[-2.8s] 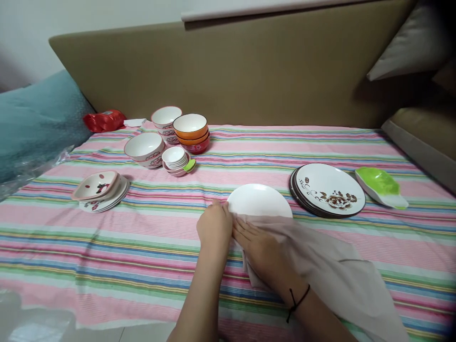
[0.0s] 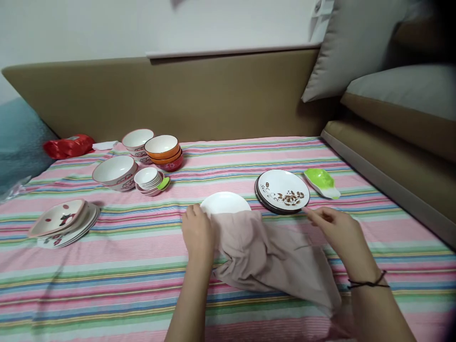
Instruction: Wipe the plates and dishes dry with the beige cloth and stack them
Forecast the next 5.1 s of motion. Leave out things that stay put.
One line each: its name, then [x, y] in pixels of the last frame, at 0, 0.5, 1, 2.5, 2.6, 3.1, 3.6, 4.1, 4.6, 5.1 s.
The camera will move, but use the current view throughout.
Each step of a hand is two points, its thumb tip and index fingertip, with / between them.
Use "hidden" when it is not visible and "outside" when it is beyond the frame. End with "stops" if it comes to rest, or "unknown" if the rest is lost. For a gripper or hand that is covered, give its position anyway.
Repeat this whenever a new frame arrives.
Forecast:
plain white plate: [225, 211] [224, 220] stops
beige cloth: [271, 258] [281, 260] [295, 291] [249, 330] [246, 322] [237, 327] [242, 321] [233, 318] [235, 310] [236, 315]
left hand: [205, 217]/[203, 211] [253, 234]/[237, 218] [255, 233]/[226, 217] [223, 237]/[212, 222] [227, 236]/[215, 220] [213, 235]/[220, 224] [231, 237]/[223, 219] [211, 242]/[203, 249] [194, 237]/[191, 249] [212, 245]/[219, 238]
right hand: [300, 212]/[308, 225] [335, 292]/[330, 280] [304, 235]/[310, 243] [228, 315]/[238, 307] [238, 256]/[241, 266] [249, 225]/[249, 218] [249, 225]/[250, 219] [241, 236]/[248, 241] [239, 269]/[247, 267] [238, 249]/[250, 260]

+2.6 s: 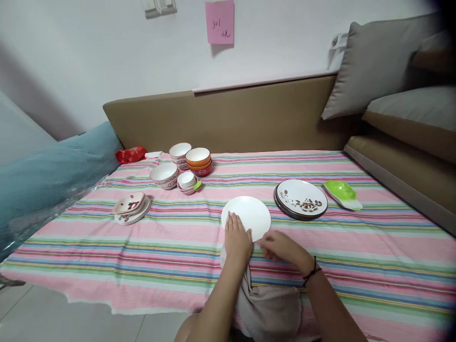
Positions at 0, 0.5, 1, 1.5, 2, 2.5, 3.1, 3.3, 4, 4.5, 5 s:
beige cloth: [264, 302] [256, 299] [260, 299] [253, 291] [255, 283] [256, 290] [254, 289] [253, 288] [249, 285] stops
left hand: [249, 230]/[239, 216] [238, 227]/[244, 219] [252, 231]/[245, 216] [236, 232]/[229, 237] [223, 225]/[220, 234] [236, 234]/[242, 230] [242, 232]/[249, 221] [247, 231]/[249, 218] stops
right hand: [258, 245]/[261, 254] [268, 223]/[268, 218] [268, 223]/[269, 219] [261, 230]/[267, 236] [259, 253]/[266, 251] [258, 239]/[269, 249] [266, 220]/[268, 216] [267, 220]/[269, 216] [246, 228]/[242, 229] [245, 231]/[246, 238] [245, 228]/[243, 229]

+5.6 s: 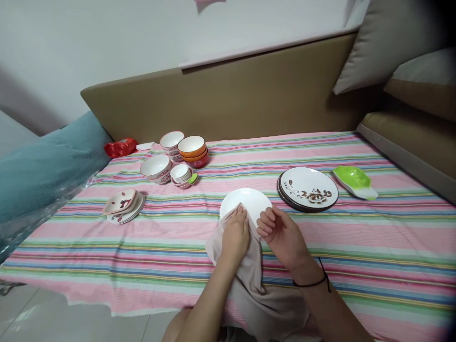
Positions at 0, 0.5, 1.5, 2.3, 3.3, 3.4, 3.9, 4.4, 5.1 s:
plain white plate: [247, 213] [247, 213] [247, 213] [247, 213] [245, 214] [248, 213] [247, 214] [249, 217] [259, 226]
left hand: [247, 220]/[248, 209] [248, 221]/[249, 210] [250, 228]/[248, 211] [250, 227]/[248, 212] [252, 233]/[249, 215] [253, 236]/[250, 218] [251, 232]/[246, 214] [275, 264]/[272, 236] [254, 230]/[246, 212]
right hand: [268, 207]/[274, 223] [266, 208]/[269, 205] [266, 215]/[267, 195] [267, 215]/[265, 206] [271, 213]/[269, 207] [272, 214]/[268, 208] [273, 215]/[269, 209] [275, 218]/[271, 208] [286, 226]/[280, 214]

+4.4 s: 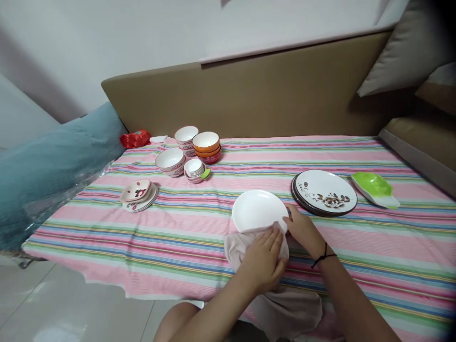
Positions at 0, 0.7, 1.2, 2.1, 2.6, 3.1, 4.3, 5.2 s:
plain white plate: [260, 215] [270, 225] [271, 223] [267, 222] [267, 220] hidden [266, 222] [269, 220]
beige cloth: [271, 283] [267, 284] [273, 277] [271, 274] [279, 279] [276, 281] [270, 270] [276, 273]
left hand: [289, 263]/[286, 235] [266, 228]/[259, 210] [300, 251]/[296, 227] [277, 215]/[270, 197] [301, 230]/[295, 209] [305, 263]/[296, 233] [272, 215]/[262, 196] [290, 226]/[281, 203]
right hand: [287, 218]/[284, 208] [299, 227]/[293, 215] [298, 227]/[290, 215] [300, 223]/[287, 209] [296, 219]/[283, 208] unknown

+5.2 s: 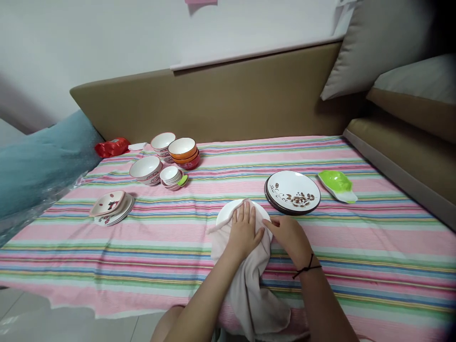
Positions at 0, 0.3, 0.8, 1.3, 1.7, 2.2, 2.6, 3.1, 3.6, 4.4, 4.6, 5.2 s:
beige cloth: [248, 277] [249, 278] [249, 283] [247, 286] [248, 276] [227, 298] [228, 300] [237, 301] [243, 294] [240, 284] [240, 279] [245, 282]
left hand: [262, 229]/[255, 207] [267, 237]/[260, 214] [276, 270]/[268, 233] [237, 244]/[243, 234] [231, 242]/[243, 232] [244, 246]/[243, 228] [245, 247]/[245, 228] [243, 246]/[245, 228] [255, 247]/[245, 224] [260, 235]/[245, 210] [259, 228]/[245, 206] [277, 252]/[267, 221]
right hand: [265, 220]/[270, 234] [266, 220]/[266, 229] [269, 218]/[270, 230] [251, 222]/[255, 229] [226, 289]/[220, 284] outside [247, 270]/[257, 283] [259, 278]/[265, 271] [292, 234]/[293, 238] [272, 224]/[268, 223] stops

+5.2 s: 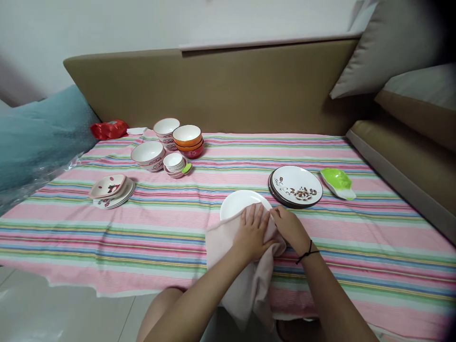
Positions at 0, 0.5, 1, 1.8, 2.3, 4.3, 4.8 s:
beige cloth: [246, 266] [243, 272] [242, 267] [240, 249] [244, 251] [247, 249] [252, 249]
left hand: [278, 240]/[269, 211] [259, 251]/[248, 218] [260, 239]/[243, 206] [226, 197]/[227, 196] [218, 201]/[217, 206] [235, 195]/[234, 203] unknown
right hand: [272, 212]/[270, 215] [262, 224]/[267, 215] [255, 235]/[264, 208] [268, 213]/[268, 215] [273, 210]/[272, 217] [268, 215]/[266, 214] [270, 212]/[270, 208]

